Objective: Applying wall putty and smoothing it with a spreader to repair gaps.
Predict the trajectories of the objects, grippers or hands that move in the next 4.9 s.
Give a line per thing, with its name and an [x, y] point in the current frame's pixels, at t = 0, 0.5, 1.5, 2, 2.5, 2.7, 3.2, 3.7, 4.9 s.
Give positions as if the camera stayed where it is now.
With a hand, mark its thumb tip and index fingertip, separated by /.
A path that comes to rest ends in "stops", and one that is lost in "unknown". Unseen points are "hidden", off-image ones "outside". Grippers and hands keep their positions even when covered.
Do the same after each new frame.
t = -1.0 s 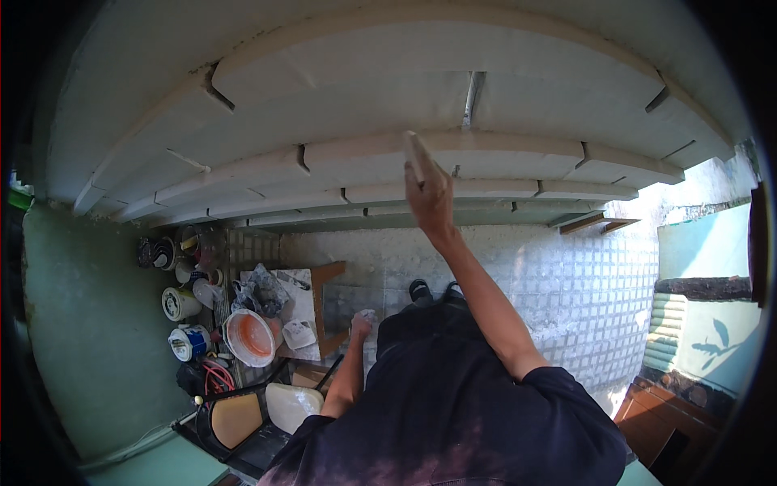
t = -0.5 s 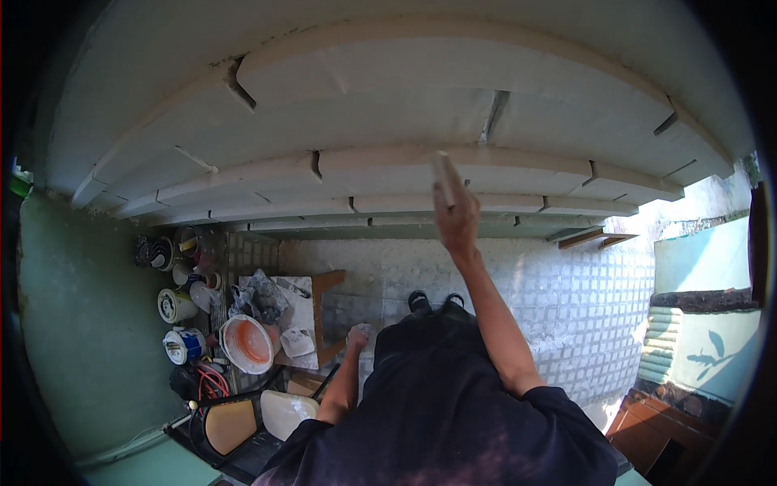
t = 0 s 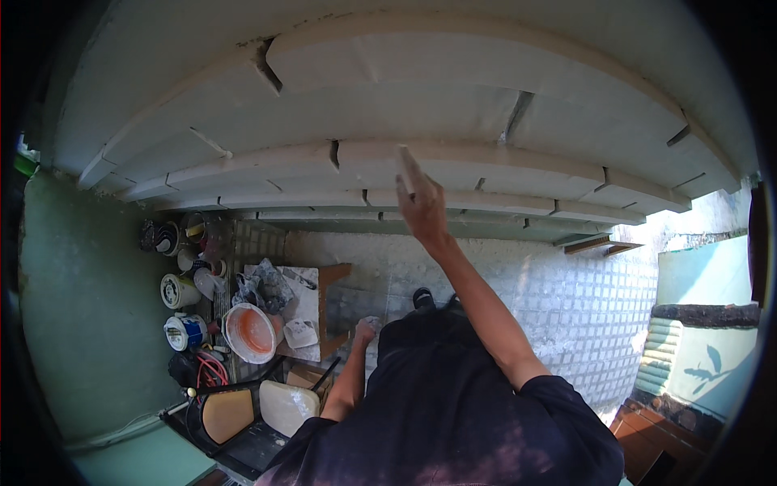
pale sanding block: [408, 171] [414, 168] [386, 182] [426, 169] [495, 165] [409, 169] [433, 172] [448, 196] [592, 73]
crumpled whitish sandpaper piece: [371, 323] [366, 333] [368, 334] [359, 344] [367, 337] [366, 335] [367, 335] [368, 338] [381, 327]
left hand: [375, 319]/[376, 318] [372, 328]/[373, 328] [374, 331]/[376, 330] [365, 342]/[367, 341] [376, 337]/[376, 336] [372, 331]/[373, 330] [377, 333]/[377, 332] [376, 341]/[375, 337] [389, 323]/[390, 322]
right hand: [414, 174]/[421, 144] [412, 178]/[419, 147] [390, 190]/[394, 156] [417, 182]/[429, 153] [477, 174]/[498, 153] [416, 179]/[427, 148] [441, 182]/[451, 153] [454, 208]/[457, 177] [582, 94]/[597, 62]

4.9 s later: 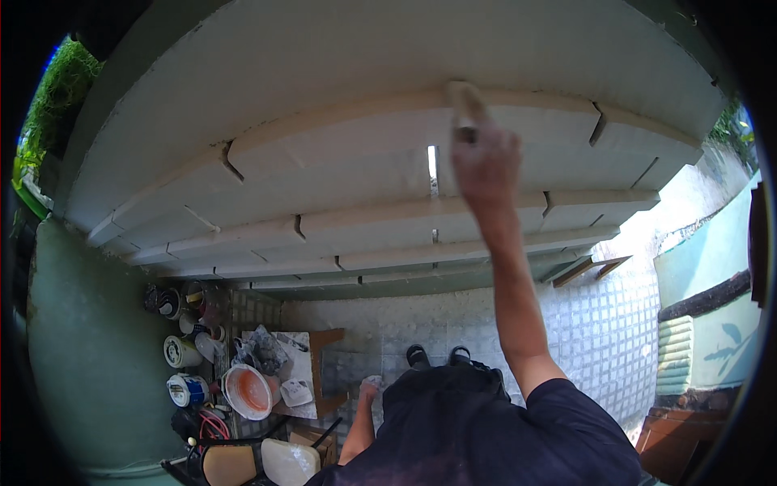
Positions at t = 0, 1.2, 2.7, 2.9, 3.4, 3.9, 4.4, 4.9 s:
pale sanding block: [465, 109] [291, 240] [445, 391] [433, 349] [443, 255] [395, 260] [391, 262] [369, 375]
crumpled whitish sandpaper piece: [371, 383] [363, 385] [303, 431] [297, 448] outside outside outside [315, 484]
left hand: [378, 379]/[380, 378] [367, 384]/[369, 383] [298, 433]/[302, 432] [302, 444]/[304, 447] outside outside outside [317, 478]/[322, 477]
right hand: [459, 133]/[469, 97] [302, 255]/[291, 226] [429, 395]/[436, 390] [429, 350]/[434, 351] [434, 256]/[446, 247] [383, 262]/[390, 251] [386, 264]/[393, 256] [365, 381]/[374, 369]

